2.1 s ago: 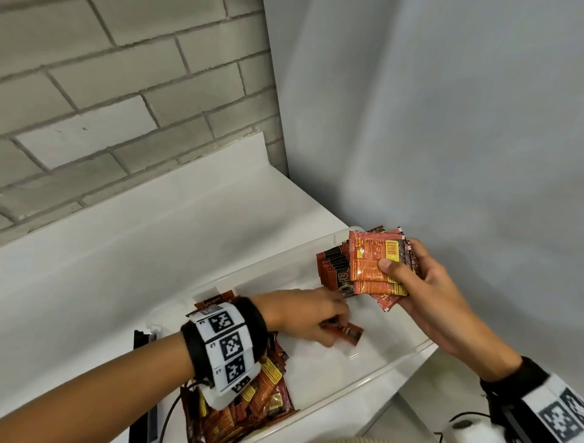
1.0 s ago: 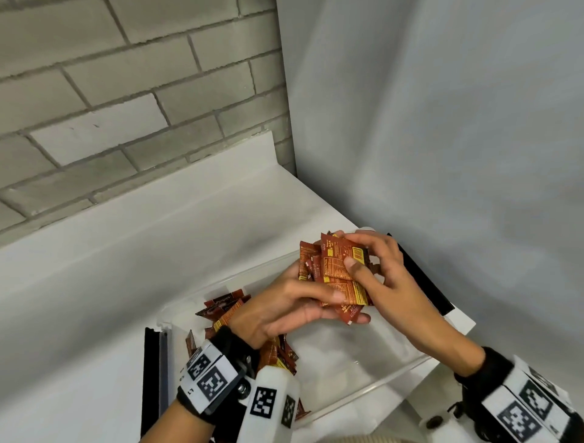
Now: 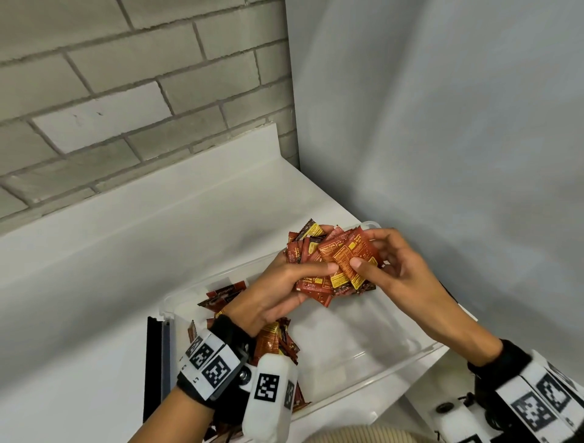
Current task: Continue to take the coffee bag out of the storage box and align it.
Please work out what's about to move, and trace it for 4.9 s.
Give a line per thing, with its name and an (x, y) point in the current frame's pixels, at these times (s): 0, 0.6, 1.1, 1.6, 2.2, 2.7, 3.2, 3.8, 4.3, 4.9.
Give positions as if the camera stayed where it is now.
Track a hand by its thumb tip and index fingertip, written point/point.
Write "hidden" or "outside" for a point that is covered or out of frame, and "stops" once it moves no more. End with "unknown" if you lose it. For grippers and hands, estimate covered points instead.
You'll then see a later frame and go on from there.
stack of red coffee bags: (332, 262) (337, 257) (331, 252) (339, 256) (334, 262) (335, 255) (339, 257) (332, 255) (332, 271) (347, 287)
left hand: (339, 271)/(342, 239) (330, 253)/(334, 227) (322, 250)/(326, 216) (321, 261)/(329, 246) (323, 247)/(330, 231) (322, 248)/(331, 246) (313, 234)/(329, 250) (332, 243)/(340, 226) (346, 266)/(351, 237) (368, 279)/(372, 272)
right hand: (353, 261)/(358, 237) (367, 256)/(364, 233) (364, 253)/(358, 237) (363, 250)/(355, 235) (355, 272)/(344, 247) (358, 251)/(353, 238) (355, 261)/(350, 243) (344, 246)/(329, 238) (343, 259)/(347, 230) (330, 330)/(334, 235)

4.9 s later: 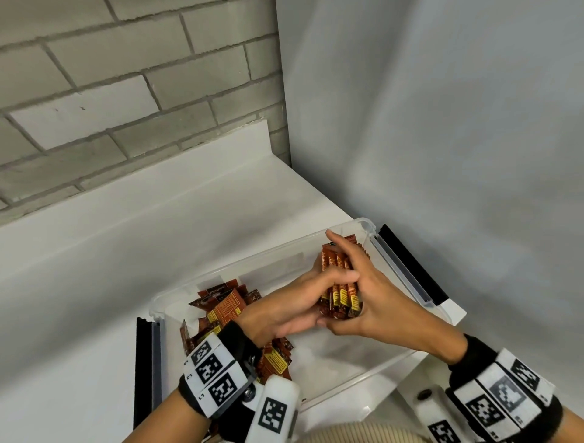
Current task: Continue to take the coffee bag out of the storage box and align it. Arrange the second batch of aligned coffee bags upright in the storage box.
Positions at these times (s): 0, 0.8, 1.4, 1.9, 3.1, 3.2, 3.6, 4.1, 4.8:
stack of red coffee bags: (339, 283) (343, 280) (341, 283) (342, 284) (321, 269) (313, 263) (300, 247) (299, 247) (295, 242)
red coffee bag: hidden hidden hidden hidden (348, 246) (342, 257) (332, 250) (341, 245) (352, 276)
left hand: (361, 274)/(365, 268) (344, 245)/(340, 240) (357, 300)/(344, 238) (360, 253)/(355, 258) (335, 243)/(342, 236) (335, 258)/(337, 231) (321, 250)/(318, 216) (322, 250)/(317, 213) (305, 228)/(304, 209)
right hand: (323, 326)/(327, 231) (324, 317)/(325, 240) (321, 323)/(322, 247) (326, 320)/(320, 253) (372, 248)/(365, 243) (365, 257)/(358, 258) (359, 261)/(349, 250) (366, 254)/(362, 251) (365, 274)/(365, 266)

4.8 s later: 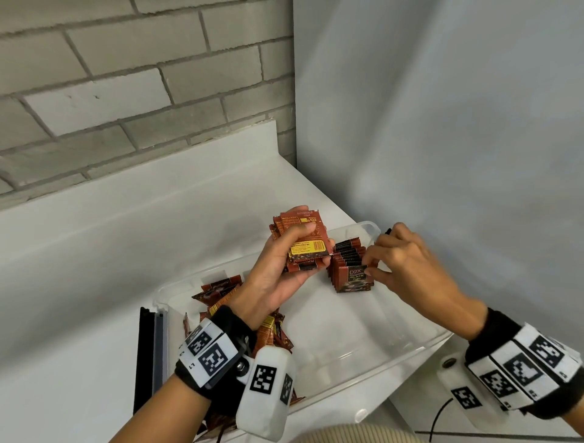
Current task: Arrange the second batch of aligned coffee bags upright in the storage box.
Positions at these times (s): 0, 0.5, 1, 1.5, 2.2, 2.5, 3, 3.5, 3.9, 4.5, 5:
stack of red coffee bags: (302, 240) (304, 243) (310, 246) (315, 258) (303, 249) (301, 245) (297, 240) (300, 241) (303, 244) (314, 250) (322, 263)
red coffee bag: hidden hidden (319, 244) (345, 226) (339, 246) (343, 242) (359, 244) (359, 280) (358, 282) (365, 282) (365, 282)
red coffee bag: hidden hidden hidden hidden hidden hidden hidden hidden hidden (322, 251) (356, 235)
left hand: (313, 227)/(313, 208) (316, 238)/(316, 210) (326, 246)/(320, 211) (311, 215)/(340, 224) (326, 242)/(324, 213) (337, 245)/(321, 205) (312, 228)/(310, 211) (316, 231)/(320, 222) (317, 240)/(319, 213) (335, 254)/(327, 213) (322, 218)/(341, 226)
right hand: (368, 277)/(369, 269) (374, 275)/(375, 268) (358, 259)/(363, 255) (362, 238)/(360, 232) (368, 243)/(362, 240) (348, 267)/(343, 272) (379, 247)/(378, 241) (368, 278)/(369, 273) (369, 280)/(368, 274) (363, 246)/(360, 251) (368, 255)/(369, 247)

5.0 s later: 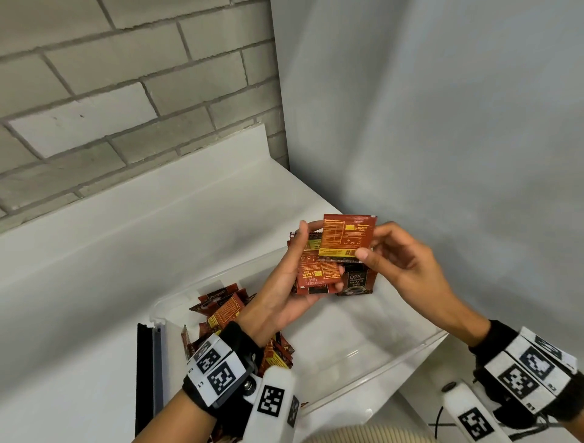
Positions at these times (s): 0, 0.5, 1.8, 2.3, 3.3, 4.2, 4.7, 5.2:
stack of red coffee bags: (316, 267) (311, 266) (296, 250) (301, 253) (308, 254) (319, 264) (304, 260) (302, 253)
red coffee bag: (347, 237) (345, 276) (351, 257) (356, 284) (357, 289) stops
red coffee bag: hidden hidden hidden hidden (315, 256) (354, 238) (340, 255) (347, 275)
left hand: (311, 222)/(333, 227) (333, 262)/(333, 234) (301, 227)/(304, 215) (308, 228)/(310, 217) (320, 248)/(312, 209) (305, 226)/(340, 239) (337, 258)/(333, 227) (321, 238)/(318, 220)
right hand: (359, 256)/(360, 247) (355, 264)/(345, 259) (371, 260)/(366, 253) (370, 282)/(374, 279) (374, 294)/(374, 288) (372, 248)/(368, 231) (366, 254)/(354, 252) (360, 273)/(360, 264)

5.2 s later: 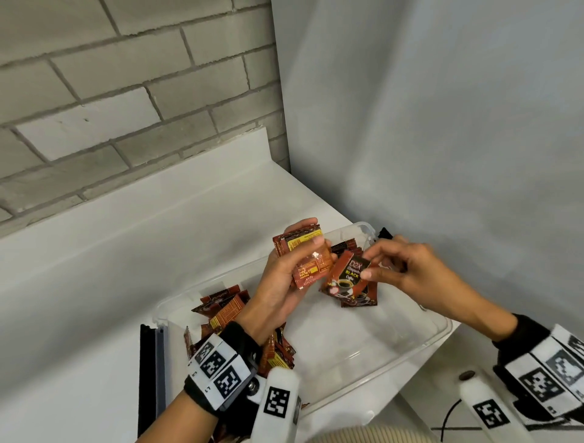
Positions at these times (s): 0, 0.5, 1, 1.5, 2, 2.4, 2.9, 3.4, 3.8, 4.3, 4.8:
stack of red coffee bags: (304, 255) (302, 254) (308, 258) (307, 260) (319, 264) (307, 261) (308, 260) (295, 251) (301, 245) stops
red coffee bag: (348, 277) (358, 287) (361, 289) (362, 289) (362, 289) (362, 289) (362, 289) (362, 289) hidden hidden hidden
red coffee bag: hidden hidden hidden (329, 266) (360, 237) (346, 254) (345, 252) (349, 265) (362, 290) stops
red coffee bag: hidden hidden hidden hidden (322, 265) (310, 263) (310, 261) (298, 252) (303, 245) (301, 244) (318, 247)
left hand: (322, 240)/(320, 222) (315, 239)/(316, 223) (317, 247)/(321, 228) (334, 257)/(328, 226) (316, 225)/(344, 241) (334, 262)/(338, 234) (343, 270)/(335, 225) (310, 233)/(315, 229) (318, 228)/(324, 230) (307, 231)/(318, 212) (323, 239)/(323, 211)
right hand: (361, 274)/(361, 265) (377, 290)/(376, 288) (388, 286)/(377, 285) (355, 266)/(350, 261) (376, 252)/(375, 238) (362, 268)/(353, 255) (367, 263)/(363, 240) (369, 268)/(370, 257) (380, 300)/(379, 292) (391, 291)/(379, 286) (387, 286)/(380, 285)

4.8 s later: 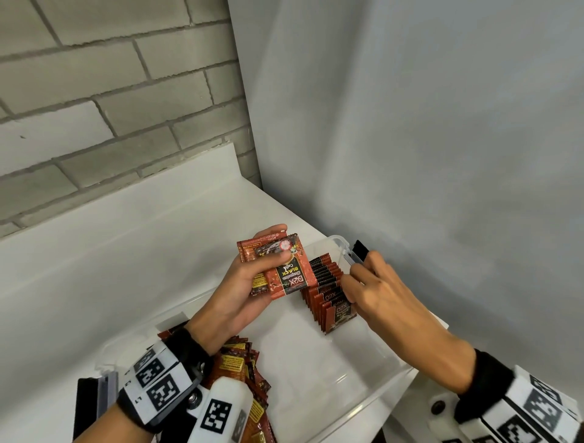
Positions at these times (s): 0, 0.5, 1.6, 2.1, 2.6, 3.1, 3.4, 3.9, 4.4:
stack of red coffee bags: (266, 265) (266, 264) (282, 277) (274, 267) (278, 268) (280, 267) (281, 271) (283, 280) (285, 284)
red coffee bag: (288, 266) (295, 268) (316, 278) (329, 320) (339, 315) (343, 318) (342, 318) stops
red coffee bag: hidden hidden hidden hidden hidden hidden (283, 271) (302, 277) (314, 298)
left hand: (293, 256)/(292, 226) (295, 263)/(296, 226) (313, 293)/(317, 248) (291, 250)/(300, 234) (291, 251)/(302, 235) (293, 256)/(303, 239) (302, 267)/(307, 239) (310, 261)/(320, 249) (319, 284)/(328, 270)
right hand: (365, 302)/(357, 302) (345, 302)/(339, 298) (336, 282)/(333, 261) (344, 320)/(341, 312) (370, 310)/(359, 309) (374, 306)/(357, 301) (336, 317)/(351, 306) (318, 291)/(314, 277) (333, 288)/(321, 285)

